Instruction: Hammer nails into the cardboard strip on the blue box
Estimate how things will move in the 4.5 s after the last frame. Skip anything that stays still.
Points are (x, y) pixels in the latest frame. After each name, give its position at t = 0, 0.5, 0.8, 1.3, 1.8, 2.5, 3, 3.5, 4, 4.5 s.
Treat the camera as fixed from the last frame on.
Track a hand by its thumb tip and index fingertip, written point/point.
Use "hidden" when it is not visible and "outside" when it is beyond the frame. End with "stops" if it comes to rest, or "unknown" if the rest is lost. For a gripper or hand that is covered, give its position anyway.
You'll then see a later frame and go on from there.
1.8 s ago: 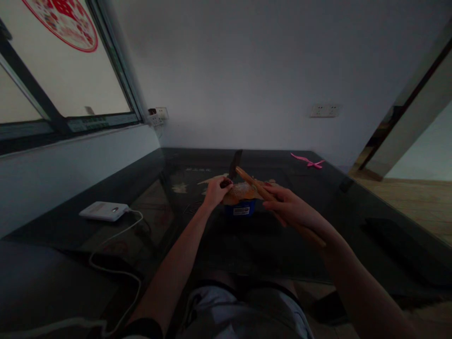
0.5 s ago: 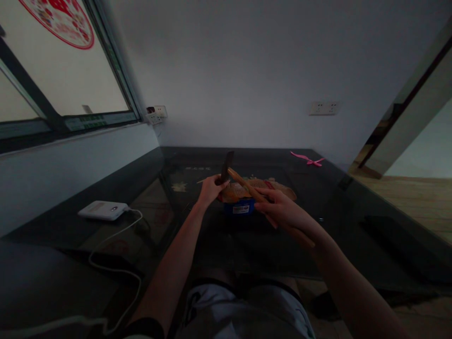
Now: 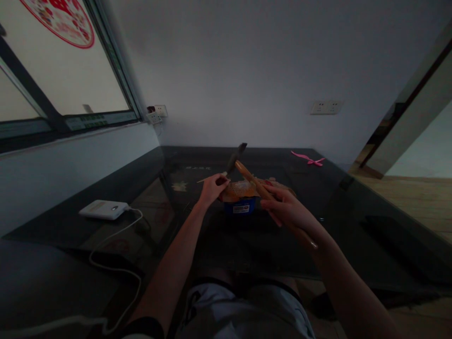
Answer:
wooden-handled hammer: (263, 190) (265, 192) (264, 191) (264, 192) (270, 192) (279, 185) (281, 187) (287, 189) (287, 190) (279, 188)
small metal nail: hidden hidden hidden hidden hidden hidden (206, 180) (233, 178) (235, 182) (235, 183)
left hand: (228, 183)/(228, 182) (231, 183)/(231, 183) (232, 183)/(232, 184) (231, 183)/(231, 183) (232, 185)/(232, 181) (185, 205)/(183, 205) (205, 183)/(206, 181) (234, 176)/(232, 174) (235, 181)/(234, 179) (235, 182)/(234, 182)
right hand: (259, 203)/(250, 188) (262, 202)/(254, 191) (262, 204)/(254, 190) (262, 205)/(254, 191) (268, 205)/(262, 189) (280, 199)/(273, 186) (280, 199)/(275, 187) (281, 196)/(280, 189) (281, 196)/(280, 189) (274, 199)/(271, 186)

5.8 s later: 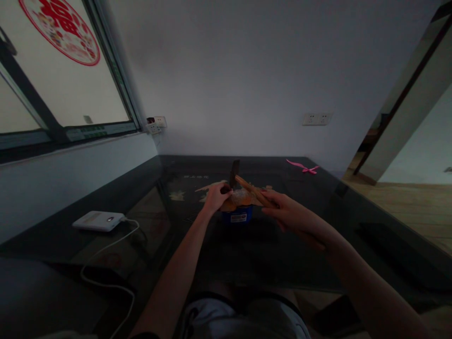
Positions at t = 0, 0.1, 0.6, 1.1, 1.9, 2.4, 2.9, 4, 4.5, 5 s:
wooden-handled hammer: (261, 198) (261, 198) (261, 196) (260, 197) (268, 193) (270, 195) (271, 195) (272, 195) (272, 197) (270, 199)
small metal nail: hidden hidden hidden hidden hidden hidden (195, 200) (197, 190) (232, 184) (235, 190)
left hand: (231, 192)/(231, 191) (231, 192)/(231, 191) (231, 193)/(232, 191) (231, 193)/(231, 191) (232, 193)/(232, 190) (232, 192)/(232, 190) (195, 201)/(196, 201) (196, 189)/(196, 186) (232, 182)/(230, 181) (235, 188)/(233, 187)
right hand: (262, 211)/(251, 199) (262, 212)/(251, 198) (261, 211)/(252, 198) (261, 212)/(252, 199) (267, 206)/(263, 193) stops

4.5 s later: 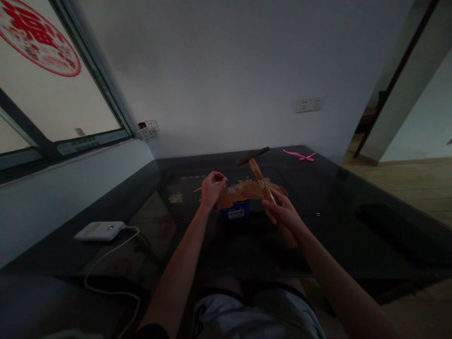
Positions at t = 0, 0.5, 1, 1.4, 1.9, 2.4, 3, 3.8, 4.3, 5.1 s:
wooden-handled hammer: (266, 190) (263, 192) (263, 192) (260, 190) (260, 188) (260, 188) (257, 194) stops
small metal nail: (226, 182) (229, 187) stops
left hand: (225, 179)/(223, 178) (229, 185)/(228, 184) (229, 186)/(228, 185) stops
right hand: (262, 202)/(260, 186) (260, 203)/(257, 189) (259, 204)/(256, 189) (257, 202)/(253, 187) (259, 204)/(249, 191) (259, 204)/(249, 190) (258, 208)/(248, 194) (258, 208)/(249, 196) (258, 209)/(249, 200) (259, 206)/(251, 191)

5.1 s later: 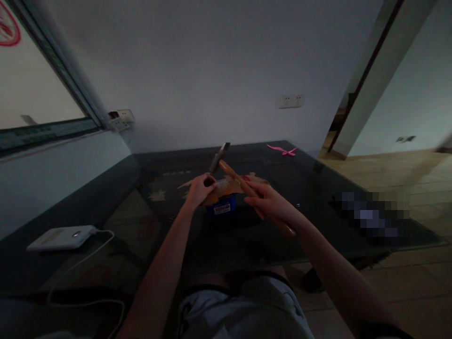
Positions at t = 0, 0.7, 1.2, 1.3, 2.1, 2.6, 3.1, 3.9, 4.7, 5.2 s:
wooden-handled hammer: (244, 186) (254, 183) (253, 185) (253, 185) (251, 186) (254, 185) (255, 184) (253, 184) (252, 188) (252, 187)
small metal nail: hidden hidden hidden hidden hidden hidden hidden (187, 175) (217, 180) (218, 183)
left hand: (215, 185)/(215, 182) (215, 183)/(215, 182) (215, 183)/(216, 182) (215, 183)/(216, 182) (179, 201)/(181, 200) (180, 210)/(182, 209) (180, 206)/(181, 206) (188, 177)/(186, 175) (216, 180)/(216, 178) (217, 181)/(217, 180)
right hand: (244, 200)/(237, 185) (251, 192)/(248, 179) (249, 195)/(246, 180) (249, 194)/(246, 181) (249, 197)/(246, 182) (250, 195)/(247, 181) (251, 194)/(249, 181) (250, 194)/(247, 181) (247, 198)/(246, 184) (247, 198)/(245, 183)

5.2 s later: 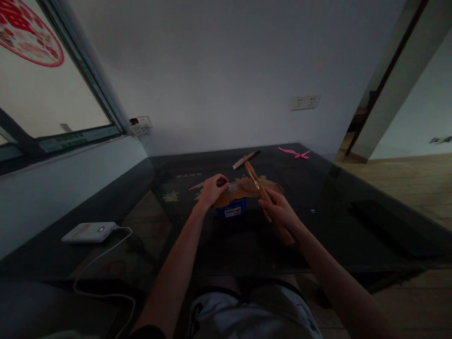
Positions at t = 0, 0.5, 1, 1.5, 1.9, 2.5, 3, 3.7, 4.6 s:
wooden-handled hammer: (263, 191) (259, 183) (256, 188) (257, 190) (255, 188) (257, 186) (266, 190) (266, 193) (259, 193)

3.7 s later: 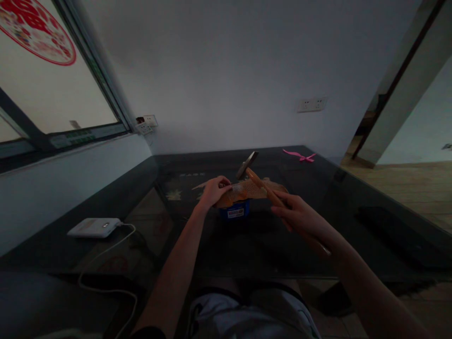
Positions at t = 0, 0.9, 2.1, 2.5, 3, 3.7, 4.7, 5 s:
small metal nail: hidden hidden hidden hidden (198, 196) (230, 175) (234, 183) (235, 186)
left hand: (230, 187)/(230, 186) (231, 187)/(232, 186) (189, 215)/(188, 215) (193, 207)/(194, 208) (197, 199)/(198, 198) (229, 175)/(229, 175) (235, 184)/(235, 184) (235, 185)/(235, 184)
right hand: (270, 209)/(264, 194) (266, 211)/(255, 195) (273, 200)/(268, 185) (271, 202)/(267, 189) (272, 201)/(268, 186) (270, 202)/(266, 189) (268, 205)/(264, 190) (269, 204)/(262, 187)

